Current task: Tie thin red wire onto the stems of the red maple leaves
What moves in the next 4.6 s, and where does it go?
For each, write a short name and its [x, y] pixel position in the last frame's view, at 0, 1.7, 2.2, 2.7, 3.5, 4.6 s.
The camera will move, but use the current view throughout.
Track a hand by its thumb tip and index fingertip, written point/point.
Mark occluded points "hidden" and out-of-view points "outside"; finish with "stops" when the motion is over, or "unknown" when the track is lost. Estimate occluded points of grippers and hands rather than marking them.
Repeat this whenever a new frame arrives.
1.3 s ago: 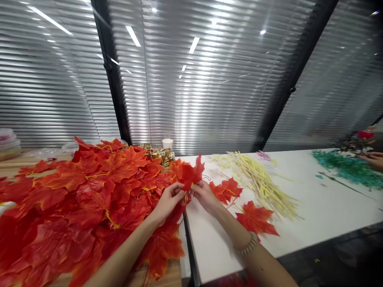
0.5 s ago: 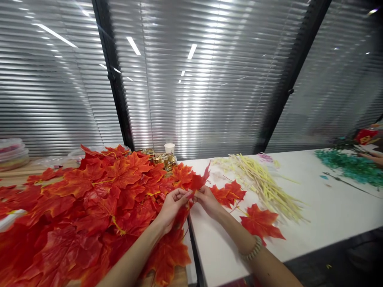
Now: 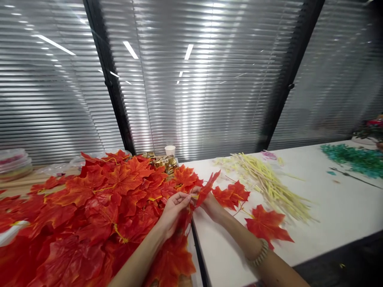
red maple leaf sprig: [196, 197] [196, 198] [185, 193] [183, 195] [181, 196] [188, 195]
thin red wire: [190, 221] hidden [207, 187] [205, 188] [205, 181] [213, 178]
left hand: [192, 197]/[191, 200] [189, 196]/[187, 195] [189, 195]/[184, 195] [192, 197]/[189, 199] [187, 196]/[185, 193] [183, 191]/[181, 195]
right hand: [191, 196]/[192, 195] [190, 198]/[192, 197] [187, 196]/[192, 199] [188, 196]/[190, 198] [194, 187]/[196, 194] [209, 178]/[210, 184]

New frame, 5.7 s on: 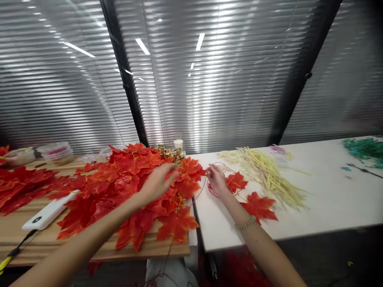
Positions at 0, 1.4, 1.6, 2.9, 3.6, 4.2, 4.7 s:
orange-red maple leaf sprig: [178, 220] [180, 220] [182, 220] [189, 186] [189, 190] [191, 192] [191, 192]
thin red wire: [206, 175] [201, 178] [202, 168] [201, 164] [190, 179] stops
left hand: [174, 173]/[175, 164] [180, 207]/[178, 209] [186, 199]/[183, 205] [191, 177]/[191, 174] [191, 180]/[190, 176] [191, 181]/[191, 177] [192, 181]/[192, 179]
right hand: [209, 165]/[211, 167] [203, 169]/[202, 167] [200, 172]/[200, 171] [195, 173]/[195, 173] [193, 178]/[189, 179] stops

